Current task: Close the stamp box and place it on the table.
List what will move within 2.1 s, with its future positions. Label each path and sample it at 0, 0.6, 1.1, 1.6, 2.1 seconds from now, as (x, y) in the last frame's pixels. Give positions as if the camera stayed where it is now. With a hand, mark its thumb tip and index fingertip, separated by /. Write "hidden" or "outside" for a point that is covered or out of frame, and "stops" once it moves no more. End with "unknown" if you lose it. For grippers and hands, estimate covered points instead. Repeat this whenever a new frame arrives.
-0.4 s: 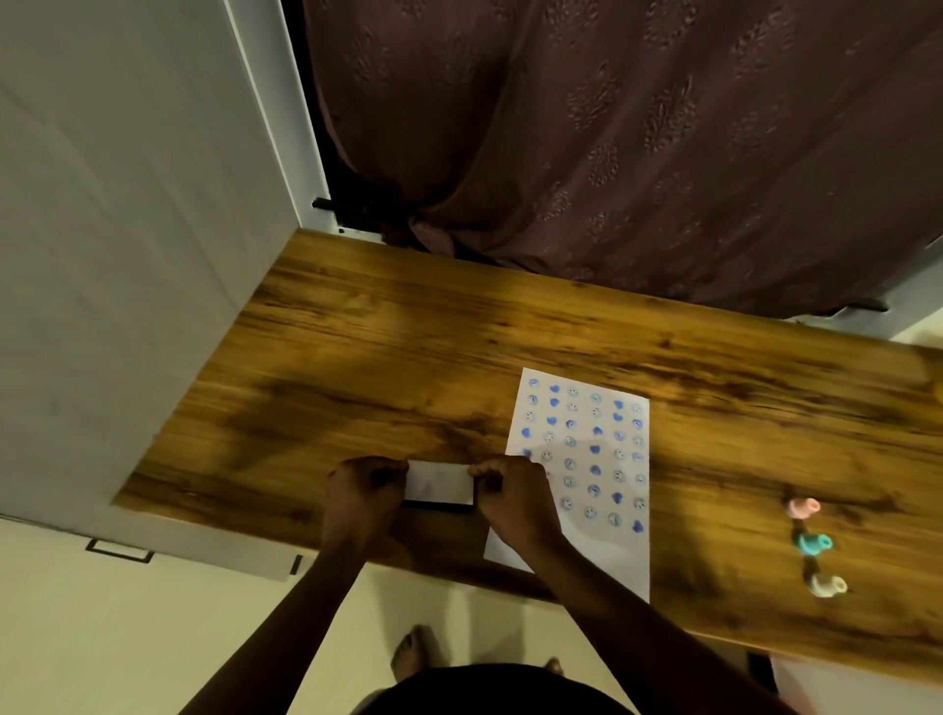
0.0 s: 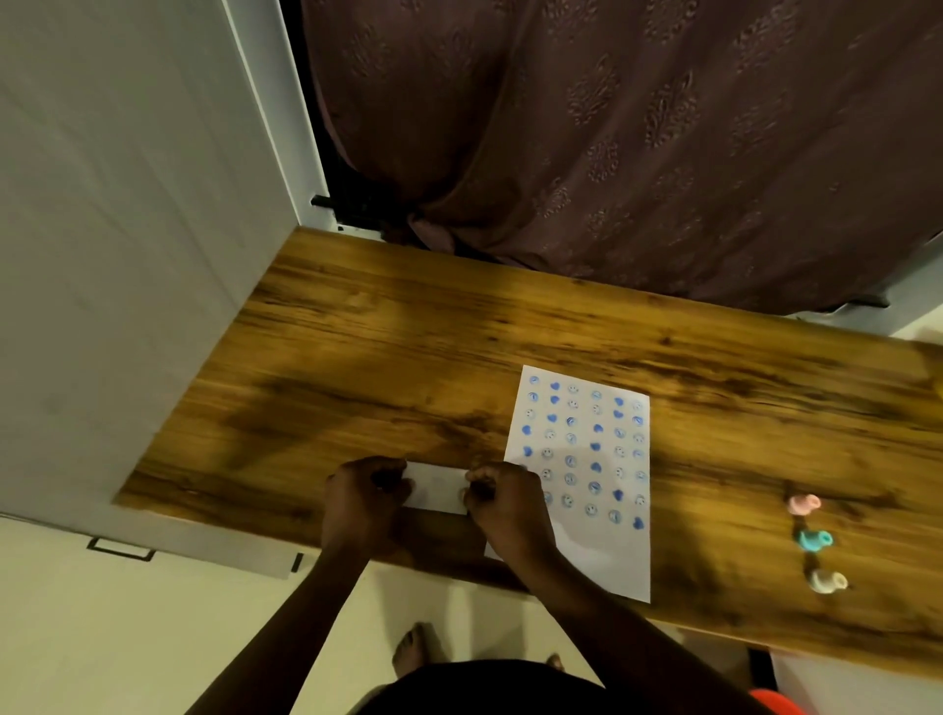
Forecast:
small white rectangular stamp box: (436, 488) (435, 489) (455, 479) (616, 486) (735, 528)
left hand: (412, 482)/(400, 465) (412, 482)/(401, 466) (432, 478)/(417, 460) (590, 483)/(582, 454) (710, 520)/(721, 511)
right hand: (464, 484)/(465, 471) (465, 485)/(467, 474) (488, 479)/(490, 464) (656, 490)/(656, 472) (773, 542)/(768, 525)

